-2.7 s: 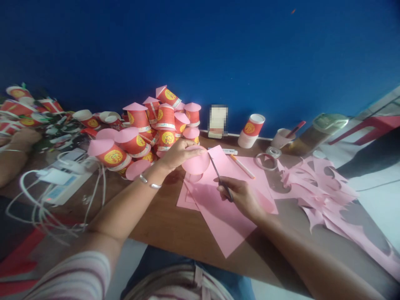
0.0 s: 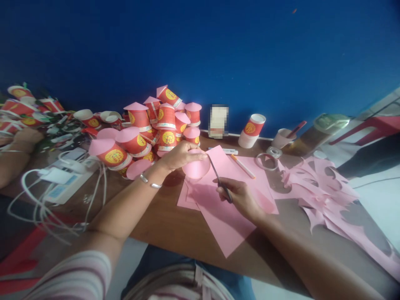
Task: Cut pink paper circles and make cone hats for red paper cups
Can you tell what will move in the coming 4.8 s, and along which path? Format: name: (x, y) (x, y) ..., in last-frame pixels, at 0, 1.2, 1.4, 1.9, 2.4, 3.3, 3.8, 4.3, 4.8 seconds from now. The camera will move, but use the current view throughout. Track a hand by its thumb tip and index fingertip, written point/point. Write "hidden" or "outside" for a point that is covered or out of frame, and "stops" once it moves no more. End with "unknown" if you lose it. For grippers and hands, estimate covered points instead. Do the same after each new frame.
black-handled scissors: (219, 181) (228, 172) (227, 172) (227, 172) (236, 175) (236, 181) (226, 175) (236, 183) (235, 181)
pink paper circle: (196, 164) (198, 170) (200, 169) (208, 160) (210, 162) (213, 165) (210, 166) (219, 175) (216, 178)
pink paper sheet: (224, 208) (223, 207) (223, 207) (228, 209) (224, 197) (228, 202) stops
left hand: (209, 158)/(204, 159) (207, 162)/(199, 165) (210, 162)/(200, 163) (213, 153)/(204, 153) (194, 159)/(184, 165) (209, 156)/(213, 150) (208, 159)/(209, 151) (200, 157)/(201, 158) (208, 166)/(210, 164)
right hand: (216, 188)/(213, 185) (223, 178)/(227, 173) (222, 178)/(226, 173) (224, 176)/(226, 174) (236, 178)/(233, 173) (239, 181)/(237, 176) (218, 174)/(219, 175) (235, 173)/(228, 172) (233, 175)/(224, 173)

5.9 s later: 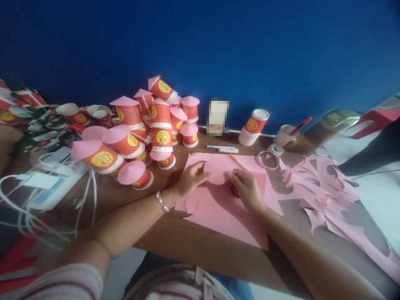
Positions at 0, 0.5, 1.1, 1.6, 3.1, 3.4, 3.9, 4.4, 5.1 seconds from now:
black-handled scissors: (233, 185) (230, 178) (232, 181) (231, 181) (230, 179) (235, 172) (230, 181) (229, 181) (226, 184)
pink paper circle: (217, 172) (208, 166) (212, 171) (211, 169) (207, 162) (205, 161) (204, 160) (205, 161) (201, 158)
left hand: (213, 172)/(213, 171) (210, 163)/(207, 167) (213, 169)/(205, 175) (213, 169)/(210, 170) (208, 162)/(205, 159) (207, 160)/(204, 162) (205, 159)/(205, 163) (205, 159)/(205, 161) (202, 156)/(199, 159)
right hand: (226, 171)/(227, 184) (227, 174)/(229, 186) (223, 175)/(226, 182) (223, 176)/(225, 184) (239, 181)/(238, 183) (237, 180)/(231, 171) (230, 186)/(224, 178) (232, 186)/(224, 180) (235, 139)/(225, 127)

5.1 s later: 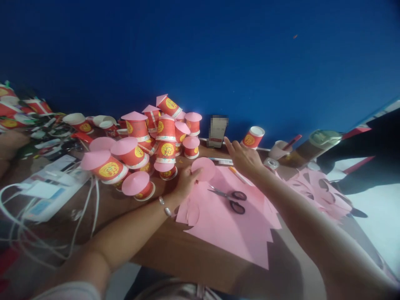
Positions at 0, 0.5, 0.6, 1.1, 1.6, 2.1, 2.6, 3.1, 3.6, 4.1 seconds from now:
black-handled scissors: (227, 196) (227, 196) (227, 196) (227, 196) (229, 196) (230, 186) (225, 191) stops
right hand: (235, 153)/(225, 141) (229, 135)/(220, 126) (231, 133)/(221, 125) (233, 173)/(237, 177) (240, 198)/(234, 194) (226, 192)/(224, 184) (226, 196)/(218, 187) (227, 197)/(219, 189) stops

